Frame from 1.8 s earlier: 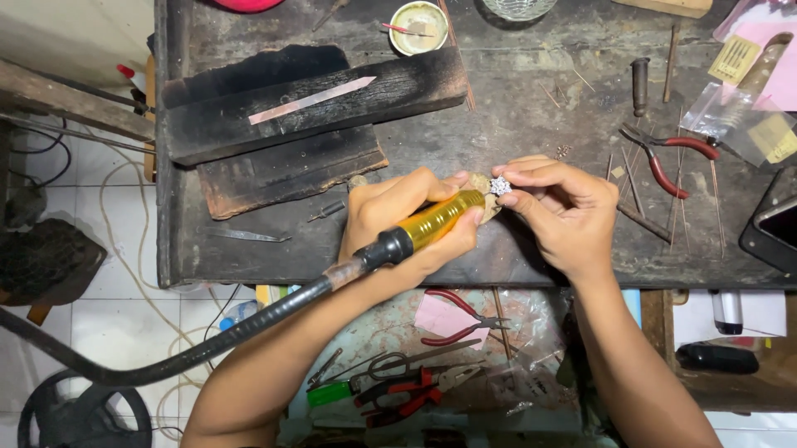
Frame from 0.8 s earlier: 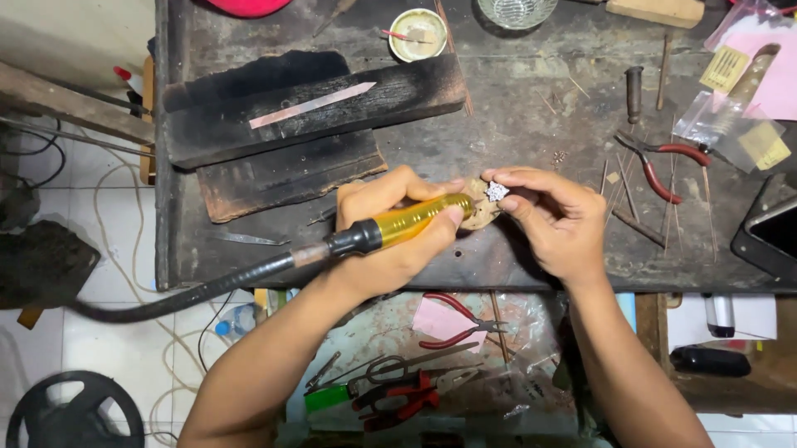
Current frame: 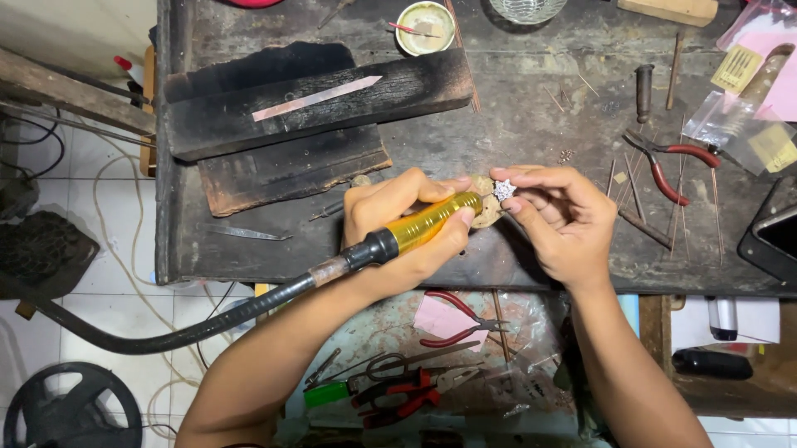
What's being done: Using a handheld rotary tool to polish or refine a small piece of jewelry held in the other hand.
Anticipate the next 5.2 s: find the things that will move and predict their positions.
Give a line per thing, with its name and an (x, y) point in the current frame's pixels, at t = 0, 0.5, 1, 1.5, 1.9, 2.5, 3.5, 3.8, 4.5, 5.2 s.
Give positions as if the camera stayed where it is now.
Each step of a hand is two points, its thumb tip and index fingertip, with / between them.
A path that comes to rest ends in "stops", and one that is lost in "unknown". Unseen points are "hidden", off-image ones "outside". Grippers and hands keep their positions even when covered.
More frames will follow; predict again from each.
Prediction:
yellow rotary tool with black flexible shaft: (415, 229) (419, 235) (420, 237) (427, 233) (436, 233) (465, 222) (416, 226) (417, 228) (428, 229) (475, 219)
left hand: (466, 211)/(445, 205) (473, 219)/(450, 210) (477, 218)/(450, 210) (484, 220)/(456, 209) (490, 219)/(457, 213) (512, 212)/(453, 218) (469, 213)/(441, 208) (474, 211)/(446, 205) (484, 215)/(452, 209) (498, 220)/(478, 217)
right hand: (507, 202)/(517, 185) (508, 204)/(521, 197) (500, 200)/(514, 200) (499, 195)/(517, 208) (498, 195)/(515, 208) (511, 193)/(523, 213) (501, 197)/(518, 206) (501, 195)/(516, 207) (501, 192)/(520, 213) (505, 188)/(522, 213)

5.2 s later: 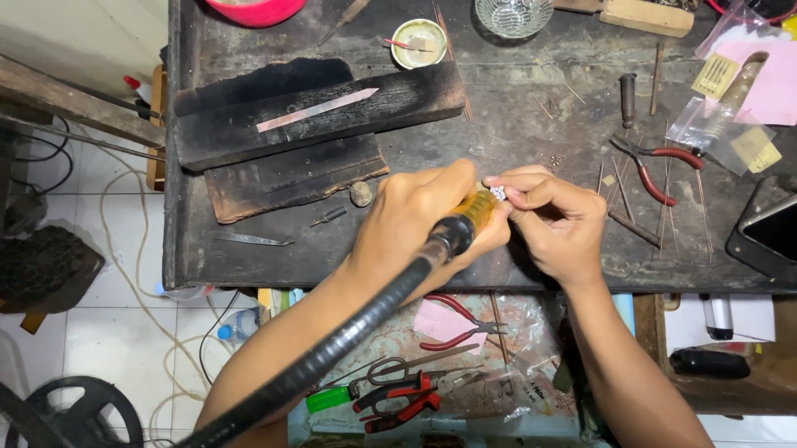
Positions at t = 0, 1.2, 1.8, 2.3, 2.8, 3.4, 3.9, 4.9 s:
yellow rotary tool with black flexible shaft: (466, 219) (417, 232) (426, 230) (465, 232) (423, 247) (427, 247) (414, 231) (421, 224)
left hand: (488, 219)/(469, 216) (464, 215)/(438, 211) (468, 215)/(440, 213) (489, 220)/(464, 219) (467, 227)/(445, 218) (470, 230)/(448, 221) (463, 218)/(433, 212) (469, 212)/(441, 207)
right hand: (496, 191)/(513, 215) (493, 196)/(507, 209) (494, 195)/(506, 210) (495, 193)/(507, 211) (492, 201)/(507, 209) (493, 200)/(507, 208) (494, 200)/(507, 206) (493, 198)/(504, 197)

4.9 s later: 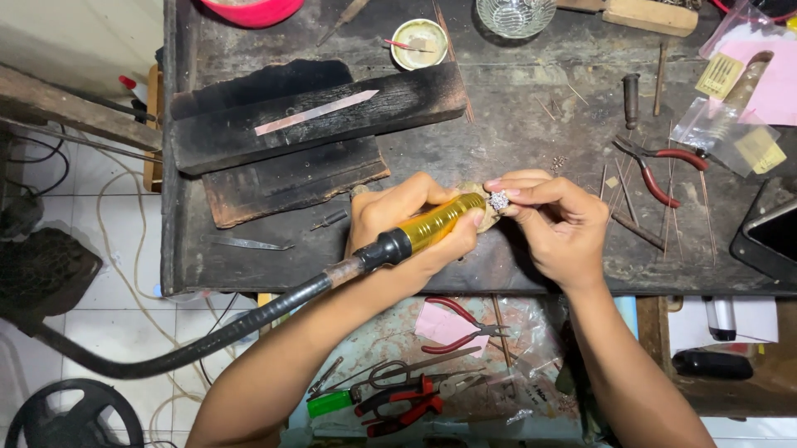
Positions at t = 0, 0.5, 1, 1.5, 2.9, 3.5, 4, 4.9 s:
yellow rotary tool with black flexible shaft: (425, 229) (448, 234) (462, 238) (418, 250) (432, 259) (432, 260) (432, 257) (444, 245)
left hand: (473, 216)/(444, 212) (485, 214)/(459, 220) (490, 221)/(470, 223) (470, 227)/(447, 217) (473, 239)/(452, 227) (477, 240)/(455, 227) (478, 240)/(456, 224) (481, 223)/(453, 228)

